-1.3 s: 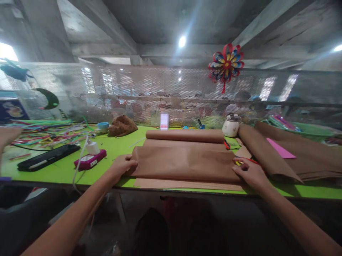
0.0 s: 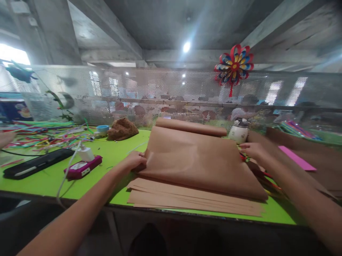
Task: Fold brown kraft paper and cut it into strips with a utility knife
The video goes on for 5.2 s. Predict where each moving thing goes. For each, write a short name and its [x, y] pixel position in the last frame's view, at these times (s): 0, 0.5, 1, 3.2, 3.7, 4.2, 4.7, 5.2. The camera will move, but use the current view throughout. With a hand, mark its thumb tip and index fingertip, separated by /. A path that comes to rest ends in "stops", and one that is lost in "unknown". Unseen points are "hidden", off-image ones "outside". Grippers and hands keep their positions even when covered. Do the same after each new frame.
large brown kraft paper sheet: [193, 156] [190, 157] [192, 155] [197, 158] [187, 157] stops
left hand: [146, 164]/[144, 163] [141, 168]/[139, 168] [140, 166]/[137, 165] [190, 187]/[185, 180] [190, 186]/[191, 173] [190, 185]/[191, 171] [186, 186]/[190, 171] [183, 189]/[189, 173]
right hand: [239, 137]/[238, 139] [193, 185]/[189, 167] [196, 187]/[187, 173] unknown

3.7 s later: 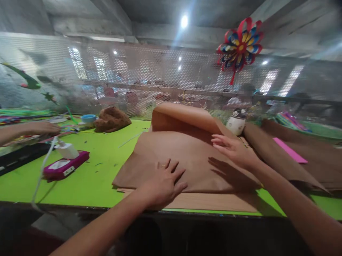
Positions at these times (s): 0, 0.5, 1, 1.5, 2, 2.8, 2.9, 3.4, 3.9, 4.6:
left hand: [187, 184]/[188, 169] [187, 182]/[187, 167] [183, 182]/[186, 166] [179, 185]/[185, 168] [187, 183]/[188, 170] [187, 182]/[189, 168] [187, 182]/[188, 168] [188, 185]/[187, 168] [169, 188]/[167, 170] [139, 187]/[137, 166]
right hand: [216, 147]/[211, 138] [228, 205]/[217, 183] [231, 189]/[226, 173] [232, 189]/[230, 171] [191, 216]/[187, 182] [260, 226]/[252, 192] [263, 225]/[257, 192] [190, 182]/[184, 171] [191, 185]/[183, 172] [189, 189]/[183, 172]

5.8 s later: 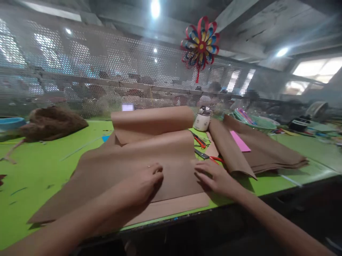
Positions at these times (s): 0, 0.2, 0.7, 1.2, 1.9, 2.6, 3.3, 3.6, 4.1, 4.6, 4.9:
red and black utility knife: [199, 141] [199, 141] [199, 141] [199, 136] [223, 157] [229, 186] [232, 187] [236, 191] [237, 192] [232, 192] [233, 197]
left hand: [155, 179]/[160, 180] [161, 183]/[168, 171] [166, 187]/[168, 170] [165, 187]/[167, 170] [164, 186]/[164, 167] [166, 186]/[166, 167] [167, 187]/[171, 170] unknown
right hand: [201, 175]/[196, 170] [220, 169]/[212, 158] [213, 155]/[210, 154] [200, 137]/[200, 135] [225, 161]/[220, 154] [237, 192]/[224, 182] [241, 193]/[227, 184] [247, 197]/[231, 186] [247, 197]/[231, 185] [244, 200]/[229, 188] [245, 204]/[230, 190]

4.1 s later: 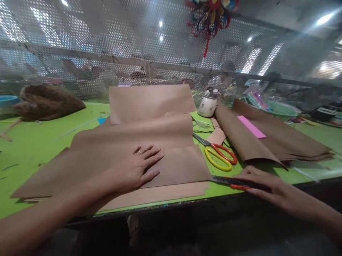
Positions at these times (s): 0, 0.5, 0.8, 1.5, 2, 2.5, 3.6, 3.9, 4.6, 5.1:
large brown kraft paper sheet: [144, 141] [143, 141] [144, 140] [138, 142] [139, 143] [138, 143] [139, 144] [136, 148] [138, 150] [137, 151]
red and black utility knife: [236, 183] [230, 184] [231, 188] [217, 186] [209, 189] [202, 193] [176, 201] [176, 206] [169, 211] [164, 215]
left hand: [158, 173]/[164, 155] [158, 173]/[164, 156] [158, 174]/[164, 156] [158, 174]/[164, 157] [159, 174]/[164, 157] [158, 175]/[164, 158] [155, 171]/[164, 159] [147, 169]/[152, 164] [111, 178]/[124, 171] [110, 178]/[124, 172]
right hand: [247, 190]/[230, 175] [243, 192]/[227, 178] [244, 196]/[228, 180] [228, 195]/[215, 179] [223, 198]/[208, 182] [216, 201]/[201, 185] [188, 209]/[177, 192] [187, 212]/[176, 194] [180, 218]/[169, 201] [175, 218]/[165, 202]

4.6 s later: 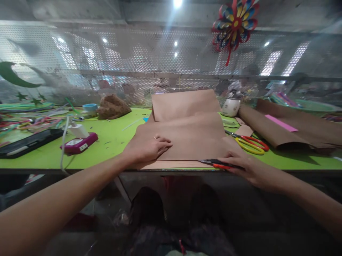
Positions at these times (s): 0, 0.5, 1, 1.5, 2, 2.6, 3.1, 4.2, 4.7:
red and black utility knife: [219, 164] [216, 165] [209, 165] [196, 165] [196, 166] [184, 165] [178, 168] [156, 168] [150, 168]
left hand: [169, 148]/[173, 148] [169, 148]/[174, 148] [168, 148]/[173, 148] [169, 149]/[174, 149] [153, 151]/[157, 150] [150, 153]/[159, 148] stops
right hand: [227, 170]/[214, 163] [224, 168]/[212, 163] [220, 170]/[207, 164] [202, 168]/[191, 163] [204, 169]/[194, 165] [190, 168]/[182, 166] [185, 170]/[176, 169] [159, 170]/[152, 172] [151, 170]/[144, 170]

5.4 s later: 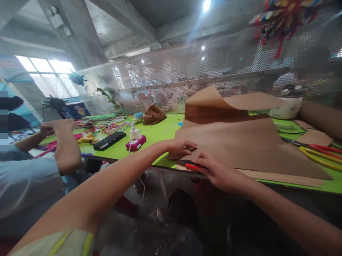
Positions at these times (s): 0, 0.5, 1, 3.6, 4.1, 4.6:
large brown kraft paper sheet: [232, 139] [231, 135] [219, 137] [213, 143] stops
red and black utility knife: [192, 166] [198, 181] hidden [302, 144] stops
cut brown kraft paper strip: hidden [247, 156] [247, 156] outside outside outside
left hand: [191, 155]/[198, 150] [191, 154]/[197, 149] [199, 150]/[198, 144] unknown
right hand: [197, 169]/[187, 167] [211, 186]/[196, 182] unknown

